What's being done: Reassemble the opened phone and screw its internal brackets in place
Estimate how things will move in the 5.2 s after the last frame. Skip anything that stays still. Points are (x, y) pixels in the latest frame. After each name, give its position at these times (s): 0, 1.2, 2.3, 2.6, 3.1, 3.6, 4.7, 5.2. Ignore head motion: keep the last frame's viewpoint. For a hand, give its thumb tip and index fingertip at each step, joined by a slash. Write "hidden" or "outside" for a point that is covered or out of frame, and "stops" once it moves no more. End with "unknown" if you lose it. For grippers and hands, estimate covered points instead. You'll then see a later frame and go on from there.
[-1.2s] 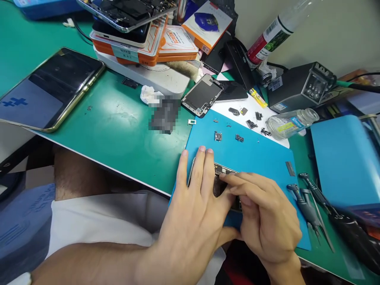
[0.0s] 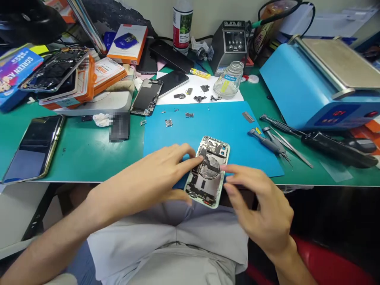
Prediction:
opened phone chassis: (208, 171) (218, 163) (218, 164) (219, 169) (213, 155) (218, 145) stops
gray precision screwdriver: (275, 142) (275, 142) (275, 142) (275, 142) (285, 141) (330, 120) (270, 132) (276, 127)
left hand: (188, 198)/(204, 160) (213, 197)/(206, 158) (209, 193)/(207, 160) (209, 193)/(209, 159) (206, 179)/(207, 146) (212, 152)/(208, 127) (193, 133)/(191, 135) (174, 127)/(176, 129)
right hand: (224, 183)/(227, 178) (216, 186)/(207, 185) (217, 190)/(206, 189) (261, 175)/(253, 165) (281, 137)/(279, 136) (343, 108)/(350, 102) (268, 133)/(277, 123) (270, 127)/(284, 117)

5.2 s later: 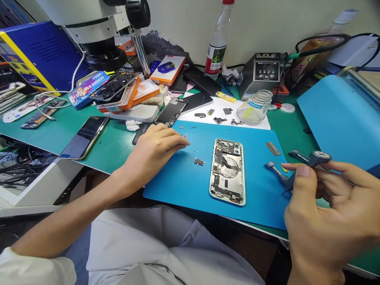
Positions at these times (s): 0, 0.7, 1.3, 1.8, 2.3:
gray precision screwdriver: (304, 169) (294, 164) (277, 166) (279, 179) (270, 168)
small black bracket: (199, 162) (207, 175) (216, 189) hidden hidden
left hand: (185, 144)/(187, 145) (199, 169)/(201, 159) (224, 191)/(222, 187) (210, 195)/(213, 190) (200, 195)/(215, 191)
right hand: (293, 168)/(314, 159) (280, 168)/(299, 158) (271, 168)/(280, 160) (267, 168)/(274, 166) (238, 195)/(226, 188)

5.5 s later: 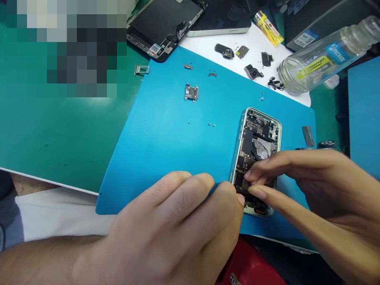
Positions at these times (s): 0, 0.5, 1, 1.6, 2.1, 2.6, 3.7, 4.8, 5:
opened phone chassis: (258, 158) (254, 158) (254, 157) (264, 162) stops
left hand: (225, 217)/(231, 207) (217, 219)/(232, 204) (219, 219)/(233, 205) (229, 225)/(240, 204) (230, 223)/(239, 204) (228, 225)/(239, 205) (227, 222)/(243, 201) (225, 219)/(244, 203) (224, 223)/(241, 203)

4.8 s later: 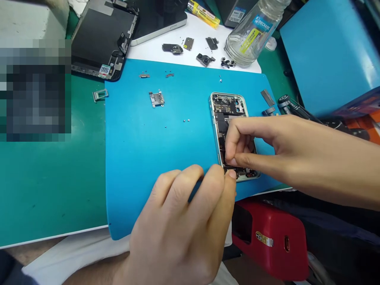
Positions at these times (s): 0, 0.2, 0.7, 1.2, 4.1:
opened phone chassis: (233, 136) (233, 135) (235, 134) (237, 135) (245, 133)
left hand: (222, 194)/(234, 174) (222, 197)/(232, 175) (227, 195)/(232, 177) (224, 202)/(230, 176) (219, 205)/(236, 181)

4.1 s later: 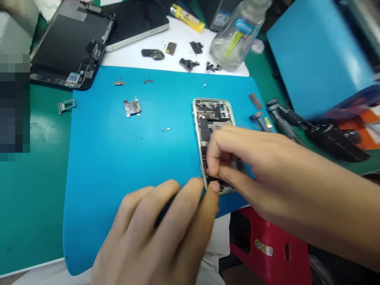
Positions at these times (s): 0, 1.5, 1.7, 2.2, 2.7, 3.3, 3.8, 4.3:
gray precision screwdriver: (294, 119) hidden (315, 75) (189, 99) (216, 97) (259, 131) (254, 136) (253, 136)
left hand: (197, 223)/(215, 195) (150, 259)/(179, 232) (90, 243)/(120, 216) (80, 212)/(87, 236) unknown
right hand: (217, 162)/(218, 172) (271, 102)/(280, 99) (312, 73)/(308, 50) unknown

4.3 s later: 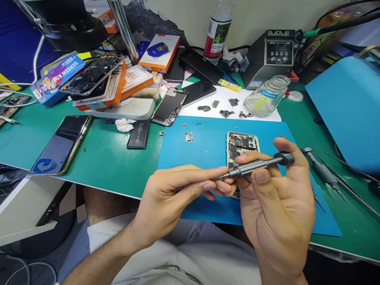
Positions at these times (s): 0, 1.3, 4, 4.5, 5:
gray precision screwdriver: (255, 166) (271, 178) (267, 175) (269, 178) (278, 179)
left hand: (218, 183)/(237, 165) (223, 195)/(228, 188) (225, 198)/(228, 191) (227, 200)/(229, 190) (227, 203)/(232, 191)
right hand: (257, 165)/(275, 139) (246, 179)/(277, 145) (242, 179)/(275, 142) (280, 174)/(293, 161) unknown

